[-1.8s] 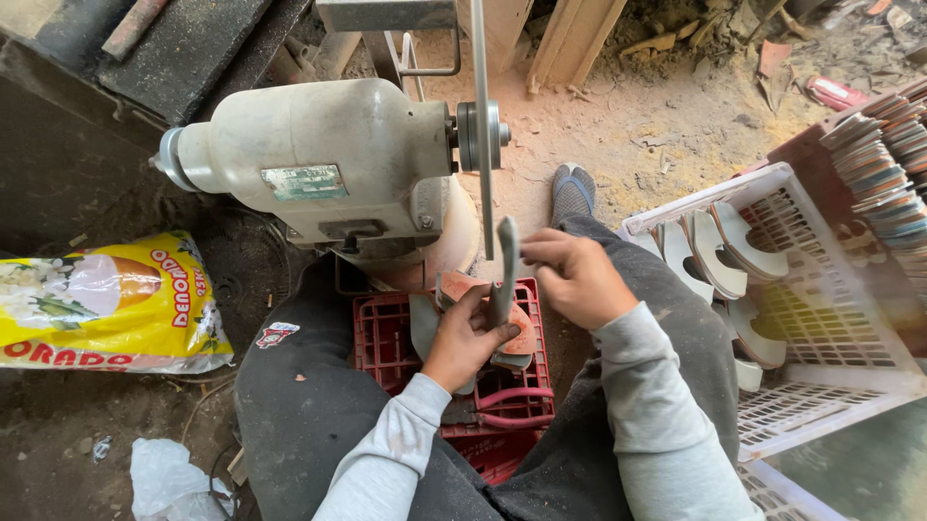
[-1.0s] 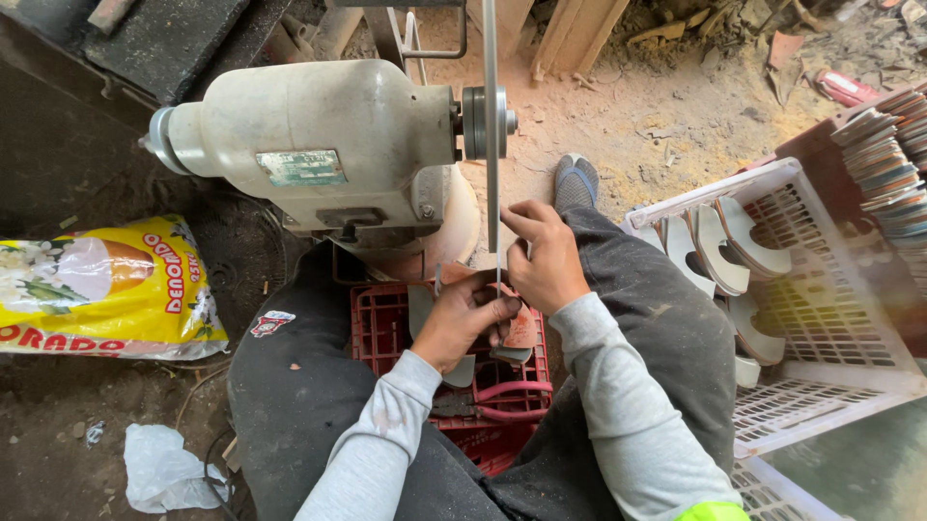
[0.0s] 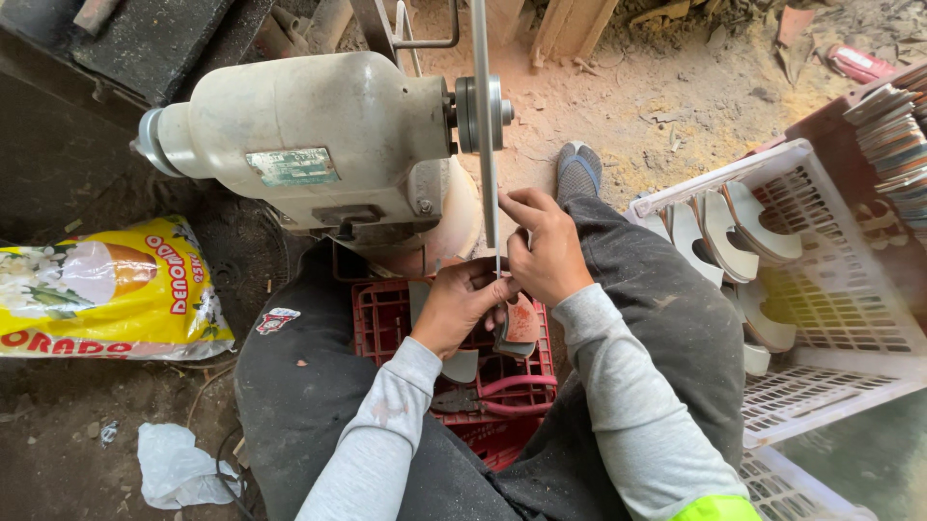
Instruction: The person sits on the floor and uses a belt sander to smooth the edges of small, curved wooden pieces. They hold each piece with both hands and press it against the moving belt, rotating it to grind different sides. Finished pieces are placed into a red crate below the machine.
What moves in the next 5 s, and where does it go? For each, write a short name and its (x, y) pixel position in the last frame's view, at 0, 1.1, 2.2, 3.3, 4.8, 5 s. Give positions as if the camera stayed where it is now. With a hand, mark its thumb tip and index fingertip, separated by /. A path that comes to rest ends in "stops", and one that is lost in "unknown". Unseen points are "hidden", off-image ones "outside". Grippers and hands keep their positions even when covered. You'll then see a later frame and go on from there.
curved gray flat piece: (498, 253) (539, 312) (497, 257) (493, 264) (483, 280) (483, 279)
left hand: (518, 280)/(521, 279) (526, 365)/(505, 289) (504, 269)/(515, 273) (495, 279)/(509, 288) (458, 322)/(437, 282) (457, 320)/(438, 280)
right hand: (523, 232)/(499, 192) (542, 302)/(533, 280) (530, 238)/(498, 202) (517, 237)/(496, 217) (554, 277)/(528, 274) (557, 274)/(532, 272)

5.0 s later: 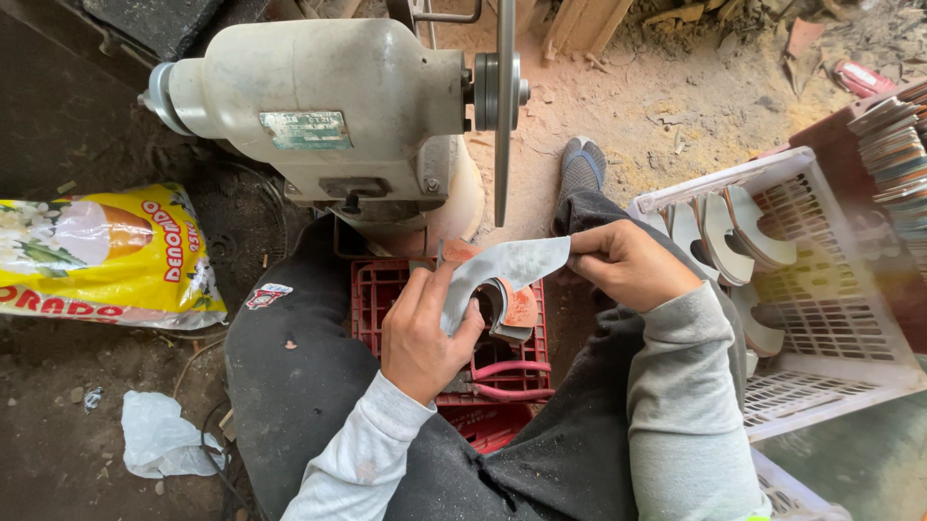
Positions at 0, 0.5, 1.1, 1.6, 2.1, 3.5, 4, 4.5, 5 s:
curved gray flat piece: (500, 263) (548, 283) (518, 226) (512, 233) (512, 238) (513, 239) (515, 343) (512, 465) (484, 335)
left hand: (472, 302)/(457, 260) (503, 297)/(469, 242) (530, 275)/(539, 264) (526, 268)/(535, 258) (528, 276)/(535, 261) (528, 277)/(535, 268) (473, 385)/(464, 336) (485, 514)/(483, 477) (402, 359)/(402, 353)
right hand: (574, 263)/(548, 260) (558, 284)/(551, 272) (543, 217)/(530, 189) (543, 211)/(519, 181) (545, 216)/(518, 183) (536, 216)/(515, 191) (561, 342)/(548, 328) (551, 478)/(551, 443) (513, 374)/(510, 356)

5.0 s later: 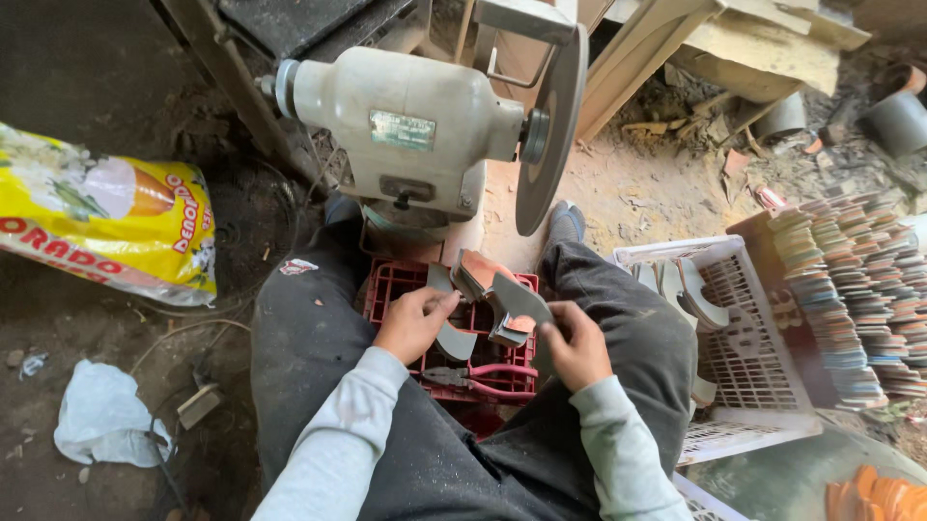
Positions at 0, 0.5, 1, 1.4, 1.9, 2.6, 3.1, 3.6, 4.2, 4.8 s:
curved gray flat piece: (519, 298) (500, 274) (500, 259) (683, 219) stops
curved gray flat piece: (446, 327) (446, 327) (446, 327) (446, 327) (426, 268) (631, 244) (694, 186) (696, 184) (696, 160) (695, 152)
left hand: (456, 298)/(448, 300) (470, 305)/(460, 295) (481, 268)/(479, 242) (445, 242)/(440, 219) (441, 233)/(431, 216) (553, 350)/(548, 303) (582, 279)/(579, 266) (580, 289)/(575, 272) (582, 273)/(575, 254) (582, 278)/(572, 257)
right hand: (544, 326)/(542, 313) (510, 302)/(528, 268) (515, 291)/(521, 259) (469, 323)/(473, 291) (451, 330)/(456, 310) (559, 317)/(575, 270) (588, 229)/(577, 200) (595, 236)/(578, 211) (598, 215)/(584, 183) (600, 224)/(588, 199)

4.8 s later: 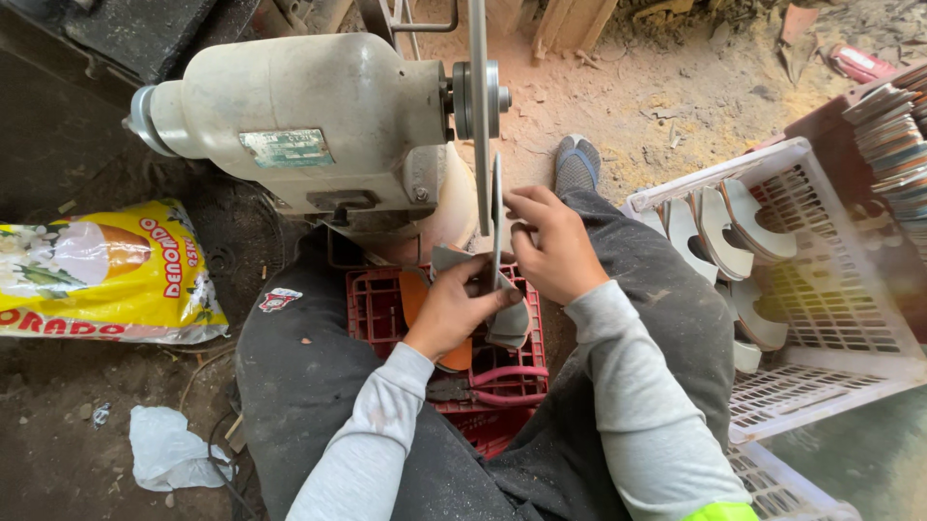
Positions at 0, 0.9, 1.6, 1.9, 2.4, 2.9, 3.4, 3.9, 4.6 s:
curved gray flat piece: (497, 224) (507, 263) (491, 240) (510, 261) (496, 246) (536, 296) (531, 282) (490, 221) (495, 250)
left hand: (516, 295)/(509, 264) (507, 321)/(489, 281) (508, 296)/(506, 289) (500, 319)/(484, 284) (517, 291)/(511, 274) (553, 381)/(524, 334) (511, 330)/(495, 282) (506, 259)/(505, 242) (513, 305)/(506, 280)
right hand: (523, 229)/(504, 198) (539, 242)/(519, 228) (515, 237)/(492, 192) (543, 257)/(517, 240) (521, 229)/(496, 187) (541, 309)/(525, 265) (551, 247)/(538, 235) (524, 214)/(493, 174) (537, 238)/(509, 227)

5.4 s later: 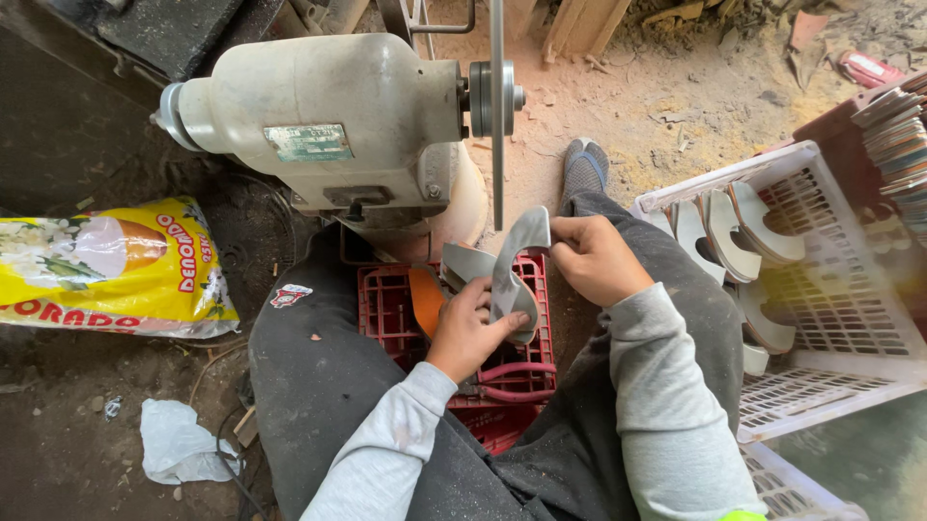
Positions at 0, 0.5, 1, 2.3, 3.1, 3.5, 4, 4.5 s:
curved gray flat piece: (511, 253) (504, 239) (514, 249) (503, 245) (524, 288) (524, 234) (505, 222) (526, 262)
left hand: (524, 318)/(505, 286) (516, 273)/(525, 260) (529, 308)/(522, 285) (517, 280)/(521, 263) (489, 310)/(466, 250) (538, 299)/(514, 257) (520, 254)/(527, 248) (509, 322)/(500, 279)
right hand: (557, 248)/(531, 242) (531, 216)/(507, 186) (544, 237)/(523, 228) (530, 216)/(506, 190) (536, 287)/(531, 271) (531, 239)/(536, 219) (531, 212)/(510, 170) (561, 260)/(534, 249)

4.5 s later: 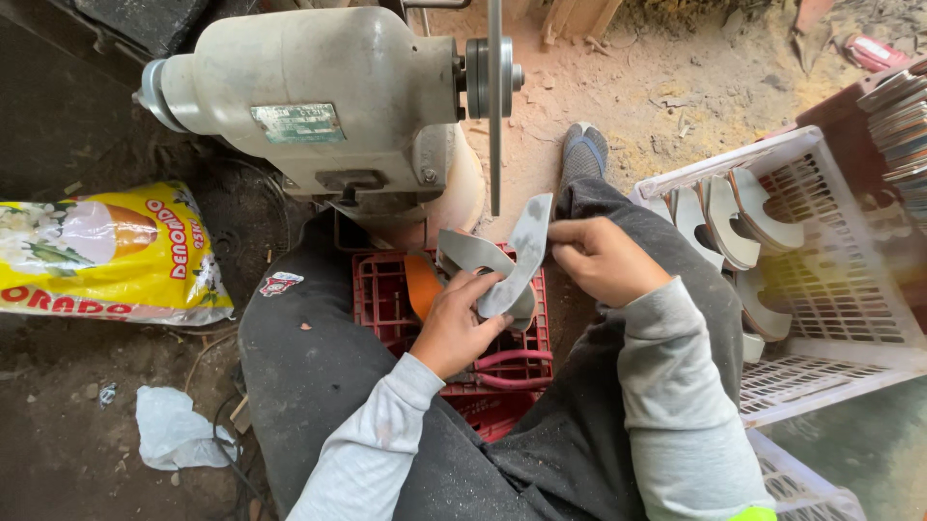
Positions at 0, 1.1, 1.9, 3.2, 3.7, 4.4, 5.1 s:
curved gray flat piece: (524, 258) (522, 263) (504, 248) (493, 283) (488, 268) stops
curved orange flat piece: (422, 292) (422, 292) (422, 292) (413, 324) (425, 317) (449, 314) (514, 239)
left hand: (508, 319)/(498, 275) (495, 327)/(482, 283) (516, 312)/(518, 290) (427, 317)/(413, 300) (430, 342)/(449, 324) (449, 343)/(436, 317) (519, 307)/(519, 277)
right hand: (560, 255)/(533, 245) (552, 268)/(532, 252) (526, 257)/(497, 221) (509, 274)/(501, 253) (504, 267)/(502, 248) (506, 282)/(516, 267) (530, 212)/(519, 198)

